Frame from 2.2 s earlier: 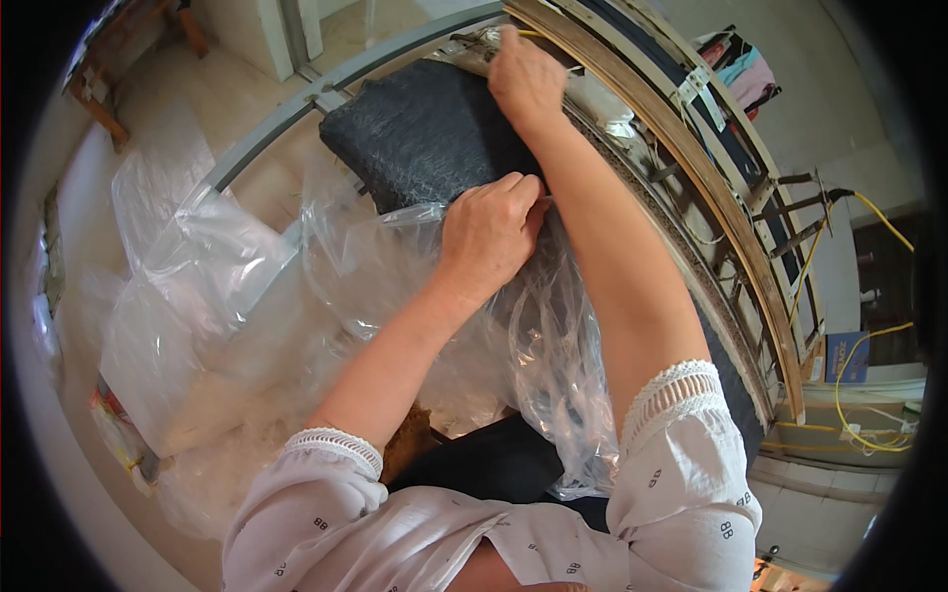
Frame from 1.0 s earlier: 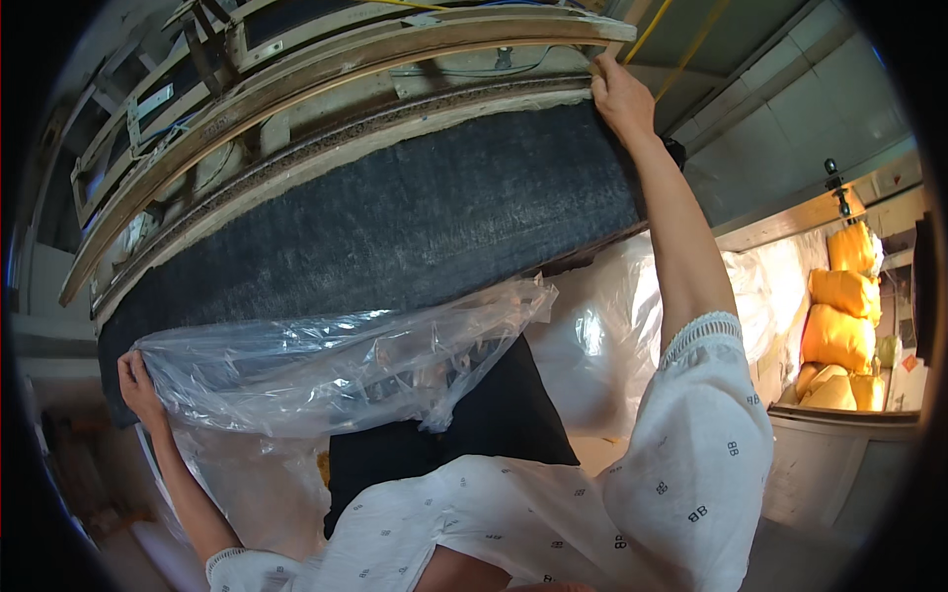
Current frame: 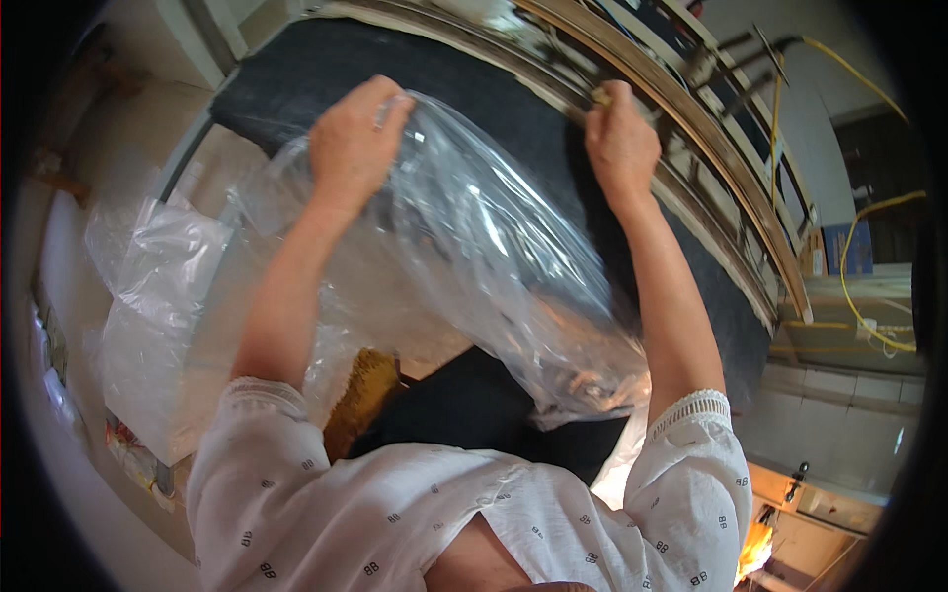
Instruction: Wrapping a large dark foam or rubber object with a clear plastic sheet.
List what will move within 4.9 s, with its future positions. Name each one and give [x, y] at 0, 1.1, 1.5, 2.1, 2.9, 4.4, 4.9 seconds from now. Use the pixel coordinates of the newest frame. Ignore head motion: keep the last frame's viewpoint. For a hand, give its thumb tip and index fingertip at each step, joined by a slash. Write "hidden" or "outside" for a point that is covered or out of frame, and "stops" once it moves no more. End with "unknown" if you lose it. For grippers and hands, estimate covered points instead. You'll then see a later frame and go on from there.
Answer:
long clear plastic sheet: [474, 259] [496, 292] [476, 304] [507, 301] [512, 283] [361, 420] [443, 310]
small pale yellow block: [601, 96] [761, 273] [781, 310] [746, 259] hidden hidden hidden
wooden chair with yellow cushion: [363, 397] [363, 397] [363, 397] [363, 397] [363, 397] [363, 397] [419, 554]
left hand: [409, 102]/[395, 103] [382, 92]/[367, 91] [363, 84]/[348, 90] [384, 88]/[370, 89] [394, 81]/[379, 76] [526, 378]/[524, 374] outside
right hand: [601, 108]/[611, 95] [689, 195]/[697, 184] [771, 313]/[778, 307] [755, 274]/[757, 260] [744, 324]/[755, 311] [612, 365]/[594, 296] [574, 236]/[573, 214]

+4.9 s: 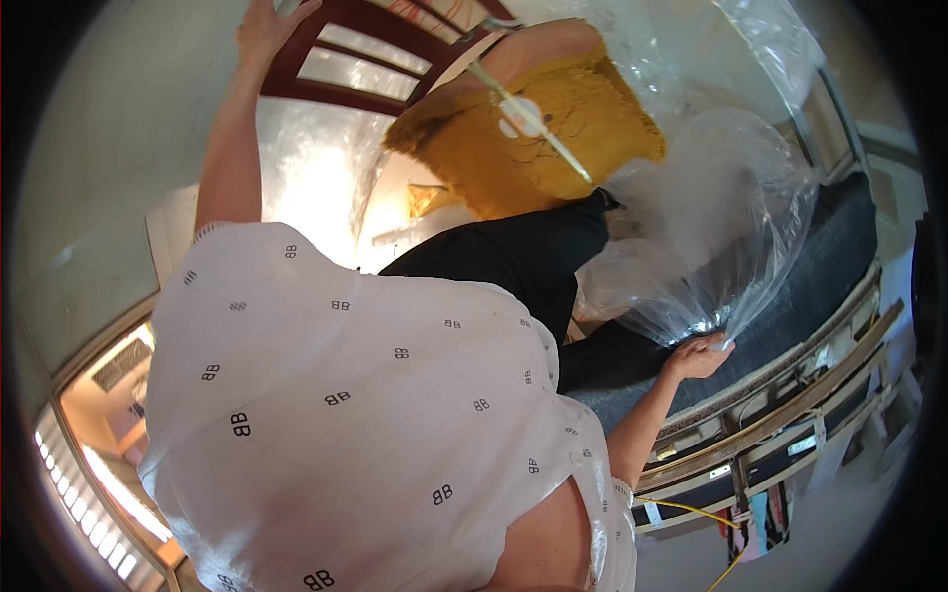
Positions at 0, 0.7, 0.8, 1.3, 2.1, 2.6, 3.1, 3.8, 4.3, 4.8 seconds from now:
long clear plastic sheet: [711, 229] [681, 246] [681, 241] [698, 224] [477, 30] outside outside outside hidden hidden
wooden chair with yellow cushion: [474, 89] [474, 108] [463, 94] [446, 75] [413, 64] stops
left hand: [319, 0]/outside [328, 28]/[314, 37] [325, 31]/[311, 38] [323, 48]/[318, 30] [301, 225]/[310, 231] [287, 148]/[296, 152] [296, 57]/[302, 60] outside outside outside
right hand: [726, 333]/[724, 338] [729, 336]/[730, 343] [728, 334]/[727, 339] [737, 325]/[746, 342] outside outside outside outside unknown

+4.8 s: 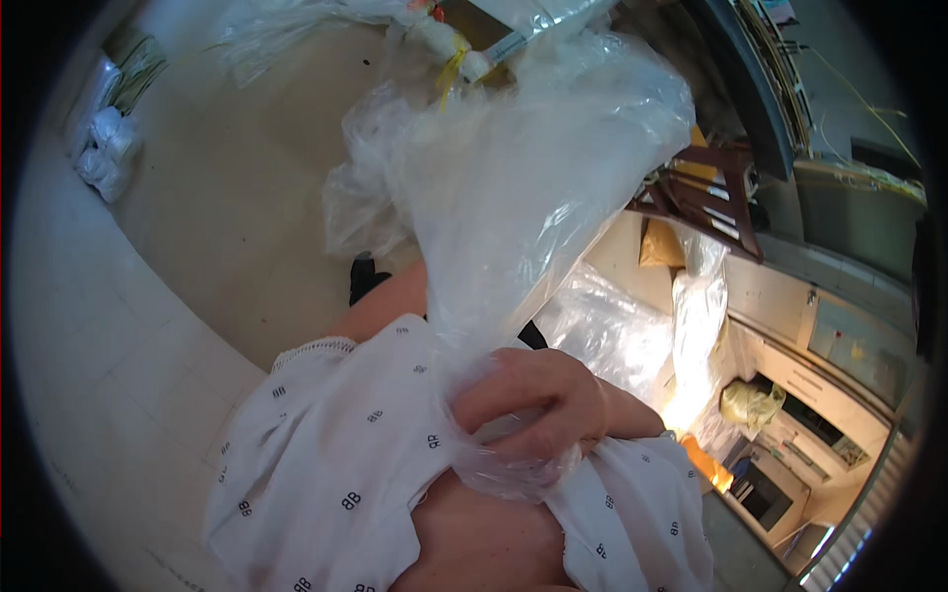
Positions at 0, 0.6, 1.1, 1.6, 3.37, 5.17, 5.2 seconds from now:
long clear plastic sheet: [526, 200] [498, 347] [513, 299] [484, 291] [478, 391] [495, 460] [497, 459]
left hand: [434, 193]/[453, 197] [363, 214]/[383, 209] [398, 289]/[395, 273] [380, 352]/[374, 334] [155, 9]/[147, 10] [496, 319]/[518, 317] [499, 318]/[520, 315]
right hand: [540, 484]/[487, 452] [602, 524]/[585, 524] [508, 445]/[513, 451] [544, 331]/[546, 320] [503, 512]/[501, 505] outside outside

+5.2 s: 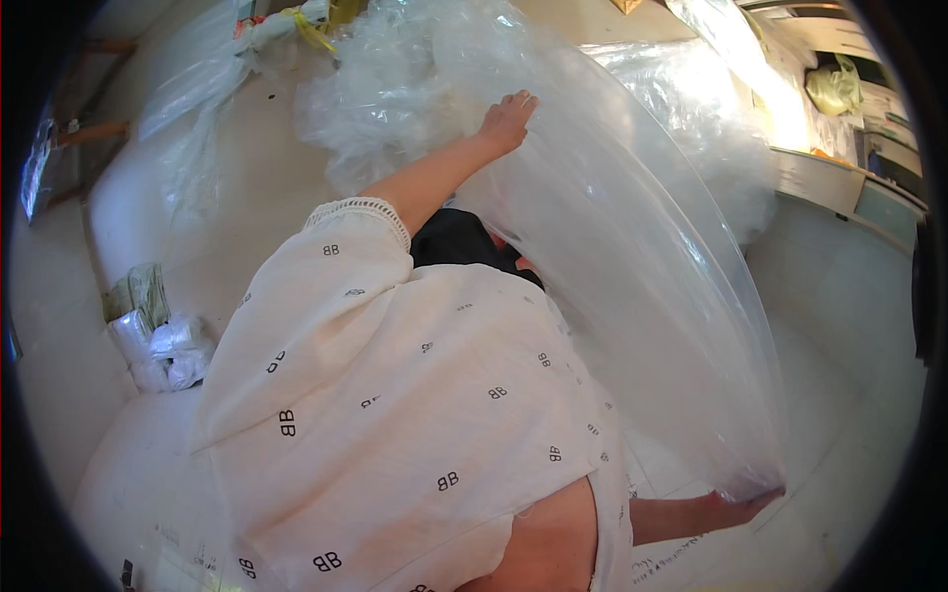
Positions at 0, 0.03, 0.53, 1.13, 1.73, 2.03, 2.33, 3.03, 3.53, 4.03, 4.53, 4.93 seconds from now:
long clear plastic sheet: [622, 237] [624, 235] [650, 217] [667, 215] [640, 217] [656, 224] [658, 208] [595, 195] [627, 176] [638, 208] [631, 216] [626, 210]
left hand: [520, 126]/[535, 107] [523, 123]/[536, 105] [511, 4]/outside [480, 68]/[487, 37] [443, 142]/[456, 138] [521, 92]/[548, 78] [547, 147]/[558, 141] [709, 178]/[709, 162] [547, 23]/[542, 7] [687, 167]/[711, 135] [655, 220]/[675, 227] [655, 234]/[666, 242]
right hand: [768, 480]/[780, 469] [772, 490]/[781, 477] [810, 515]/[817, 500] [829, 523]/[834, 510] [795, 562]/[796, 550] [789, 584]/[788, 573] [796, 585]/[795, 573] [676, 207]/[708, 177] [776, 235]/[774, 226] [757, 252]/[750, 250] [742, 253]/[729, 245] [740, 252]/[716, 240]

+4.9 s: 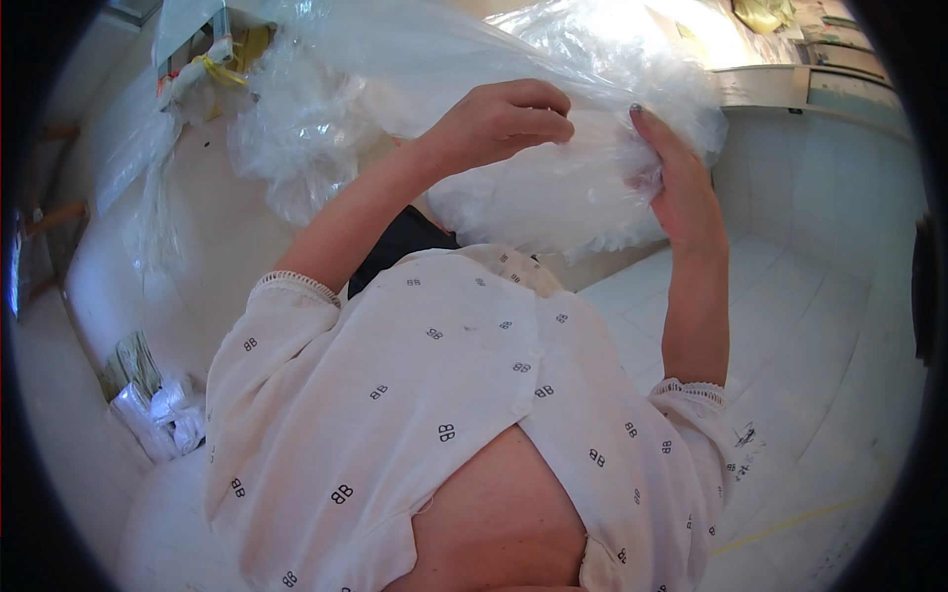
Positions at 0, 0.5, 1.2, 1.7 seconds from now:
long clear plastic sheet: [504, 111] [546, 125] [452, 88] [482, 94]
left hand: [551, 130]/[564, 133] [502, 152]/[512, 142] [555, 178]/[560, 168] [550, 122]/[549, 101]
right hand: [648, 106]/[623, 113] [697, 131]/[690, 147] [613, 203]/[615, 180] [669, 226]/[678, 217]

